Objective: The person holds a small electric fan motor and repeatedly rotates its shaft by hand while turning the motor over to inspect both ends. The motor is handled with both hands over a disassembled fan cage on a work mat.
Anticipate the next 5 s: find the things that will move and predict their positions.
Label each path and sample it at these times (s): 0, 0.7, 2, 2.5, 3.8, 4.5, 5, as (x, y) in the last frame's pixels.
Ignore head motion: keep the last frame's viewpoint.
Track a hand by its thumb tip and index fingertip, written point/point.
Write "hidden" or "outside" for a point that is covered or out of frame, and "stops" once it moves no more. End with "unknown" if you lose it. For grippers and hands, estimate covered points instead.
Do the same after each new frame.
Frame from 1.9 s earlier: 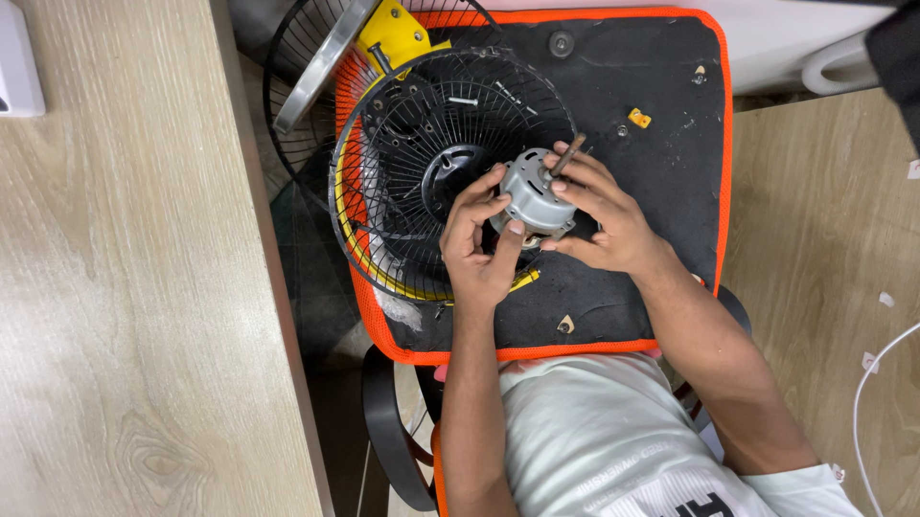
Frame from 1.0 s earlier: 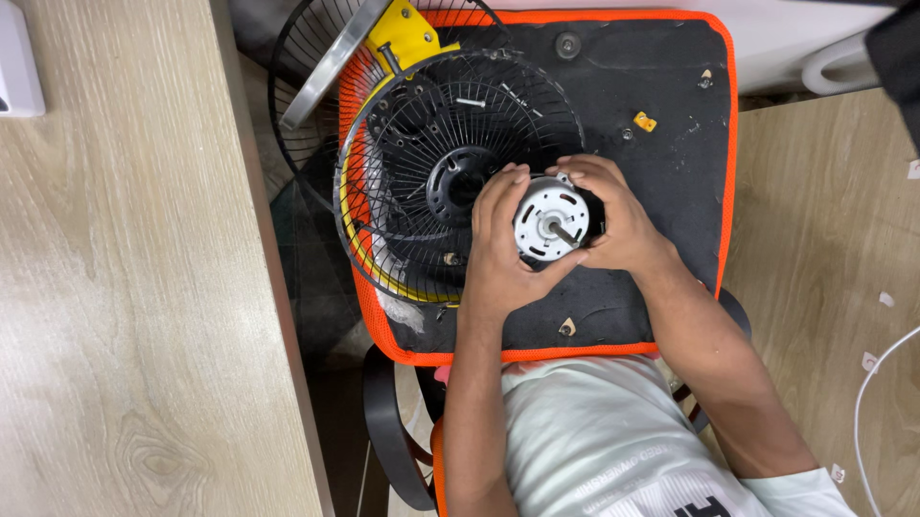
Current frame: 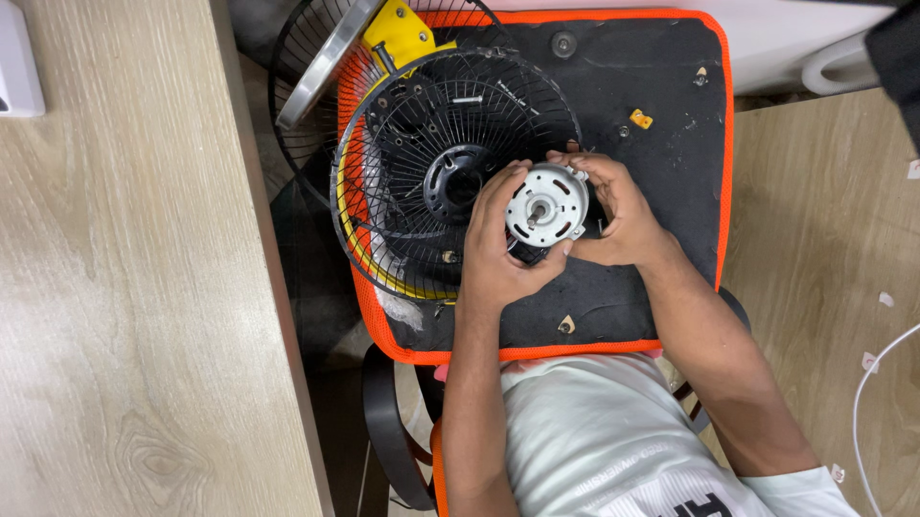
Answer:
silver electric fan motor: (546, 205) (550, 206) (549, 217) (468, 216) (492, 184) (507, 199) (496, 183)
black wire fan grille with ring hub: (459, 178) (459, 178) (459, 178) (468, 177) (496, 188) stops
long silver screw: (467, 99) (467, 99) (467, 99) (467, 99) (534, 135) (563, 199) (546, 209)
left hand: (567, 241)/(523, 169) (574, 242)/(528, 166) (560, 247)/(524, 173) (447, 242)/(446, 193) (509, 198)/(453, 155) (514, 212)/(480, 168) (500, 190)/(473, 158)
right hand: (553, 245)/(573, 165) (557, 243)/(576, 157) (563, 250)/(565, 178) (536, 220)/(528, 185) (537, 145)/(541, 134) (575, 201)/(571, 190) (545, 212)/(544, 202)

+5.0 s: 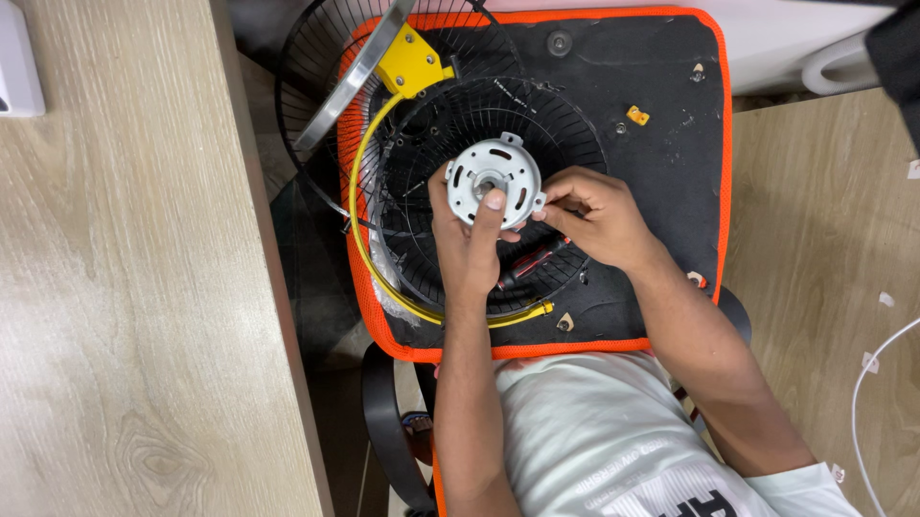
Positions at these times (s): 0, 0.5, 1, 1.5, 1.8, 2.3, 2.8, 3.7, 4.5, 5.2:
silver electric fan motor: (493, 184) (504, 186) (509, 186) (509, 186) (508, 187) (512, 186) (512, 186) (542, 176) (563, 178) (647, 153)
long silver screw: (542, 210) (551, 202) hidden hidden hidden hidden hidden hidden hidden (601, 235)
left hand: (497, 190)/(470, 159) (516, 194)/(473, 162) (523, 197)/(478, 163) (523, 197)/(479, 163) (520, 197)/(479, 164) (527, 199)/(480, 161) (527, 199)/(479, 164) (548, 204)/(492, 158) (506, 202)/(515, 165) (478, 183)/(447, 155)
right hand: (542, 213)/(541, 202) (546, 208)/(548, 203) (547, 208)/(550, 196) (549, 210)/(554, 190) (550, 210)/(557, 185) (545, 211)/(546, 197) (547, 211)/(546, 196) (582, 191)/(573, 167) (607, 187)/(586, 136) (728, 163)/(680, 108)

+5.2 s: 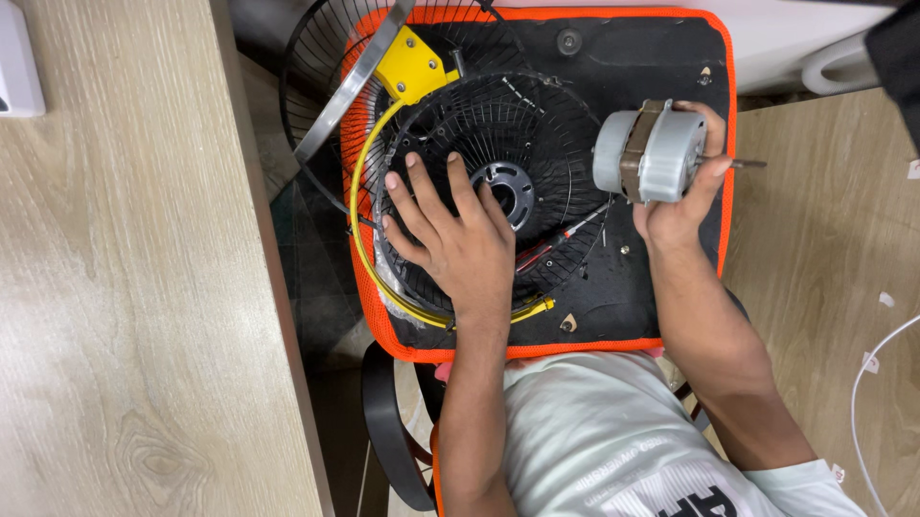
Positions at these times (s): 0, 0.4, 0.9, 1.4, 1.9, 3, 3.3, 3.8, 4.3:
silver electric fan motor: (650, 154) (641, 146) (650, 139) (652, 132) (634, 137) (672, 125) (694, 112) (687, 110) (680, 116)
black wire fan grille with ring hub: (497, 194) (497, 191) (486, 201) (485, 199) (483, 200) (510, 197) (519, 171) (512, 178) (505, 162)
left hand: (481, 182)/(450, 154) (481, 193)/(459, 146) (536, 195)/(526, 146) (532, 182)/(531, 148) (442, 167)/(423, 132) (417, 152)/(408, 122) (424, 141)/(406, 112) (414, 166)/(402, 120) (405, 162)/(386, 120)
right hand: (730, 163)/(683, 109) (729, 132)/(662, 111) (738, 126)/(651, 99) (738, 119)/(644, 98) (715, 124)/(649, 98) (758, 116)/(668, 96) (770, 110)/(689, 73) (760, 109)/(683, 80) (760, 112)/(676, 84)

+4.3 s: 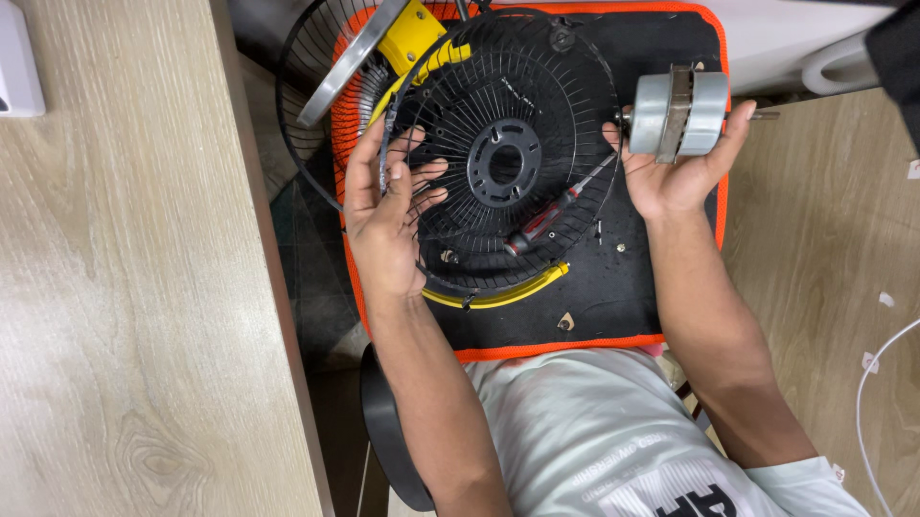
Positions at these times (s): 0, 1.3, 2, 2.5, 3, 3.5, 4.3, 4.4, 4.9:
silver electric fan motor: (678, 113) (687, 112) (669, 116) (692, 117) (667, 126) (649, 151) (533, 155) (529, 155) (496, 150)
red and black screwdriver: (558, 207) (558, 207) (577, 179) (558, 180) (552, 178) (492, 131) (541, 97) stops
left hand: (402, 159)/(384, 118) (412, 154)/(376, 116) (556, 206)/(551, 203) (535, 211)/(527, 172) (540, 195)/(524, 182) (503, 173)/(498, 112) (581, 197)/(488, 115) (577, 193)/(480, 115) (555, 187)/(458, 116)
right hand: (758, 109)/(674, 82) (764, 106)/(688, 74) (752, 109)/(673, 79) (772, 116)/(689, 79) (751, 119)/(679, 89) (719, 167)/(680, 108) (628, 133)/(627, 98) (615, 150)/(591, 125) (613, 175)/(586, 141)

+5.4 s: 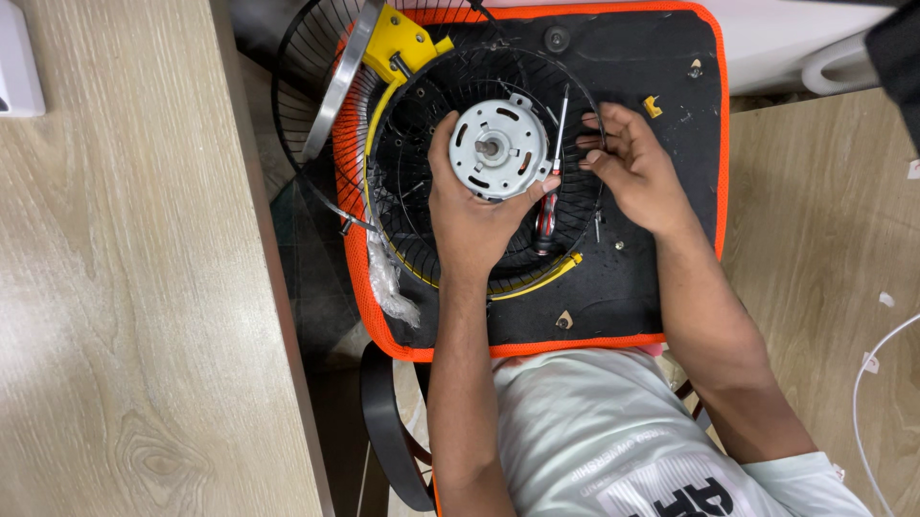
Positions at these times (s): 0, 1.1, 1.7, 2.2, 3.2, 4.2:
silver electric fan motor: (499, 148) (469, 164) (503, 163) (506, 163) (525, 154) (523, 151)
black wire fan grille with ring hub: (489, 167) (473, 190) (462, 190) (469, 186) stops
long silver screw: (551, 115) (551, 115) (565, 123) (576, 129) hidden hidden
left hand: (553, 182)/(457, 116) (523, 207)/(439, 130) (546, 203)/(457, 126) (548, 202)/(458, 127) (564, 186)/(473, 123) (561, 182)/(471, 122)
right hand: (594, 156)/(595, 109) (545, 185)/(532, 158) (546, 183)/(541, 161) (585, 120)/(585, 115) (573, 182)/(574, 175) (560, 170)/(565, 163)

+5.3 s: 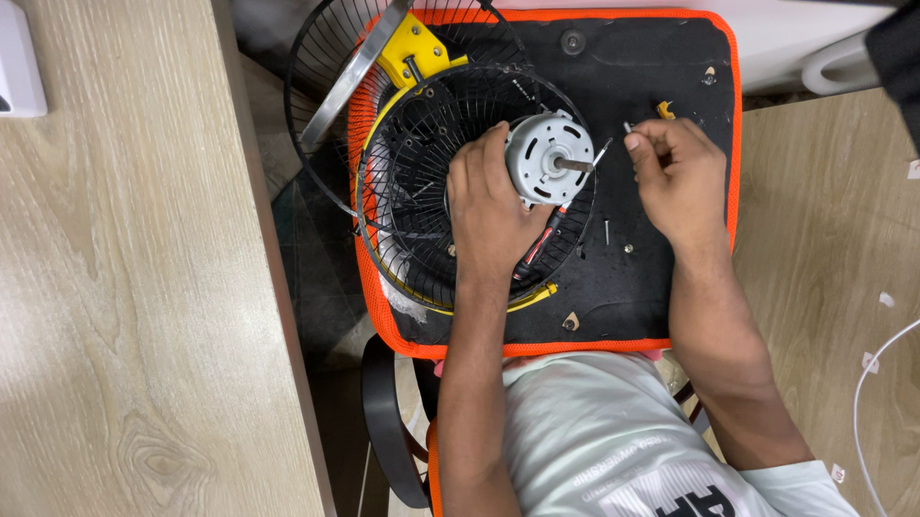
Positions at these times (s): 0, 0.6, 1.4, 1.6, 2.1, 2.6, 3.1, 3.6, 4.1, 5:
silver electric fan motor: (549, 158) (549, 145) (549, 156) (550, 161) (551, 160) (549, 174) (577, 189) (578, 193) (583, 191) (589, 196)
long silver screw: (628, 129) (591, 167) hidden hidden hidden hidden hidden hidden hidden hidden
left hand: (563, 185)/(500, 123) (564, 184)/(497, 118) (585, 202)/(510, 116) (586, 210)/(519, 122) (582, 212)/(514, 127) (575, 235)/(512, 133) (593, 248)/(546, 140) (590, 244)/(555, 139) (591, 243)/(565, 137) (596, 236)/(564, 140)
right hand: (631, 138)/(638, 139) (599, 152)/(583, 151) (584, 180)/(584, 173) (584, 183)/(584, 175) (598, 176)/(585, 170) (631, 163)/(564, 173) (637, 182)/(561, 176) (646, 188)/(559, 172) (619, 199)/(564, 175) (621, 203)/(573, 172)

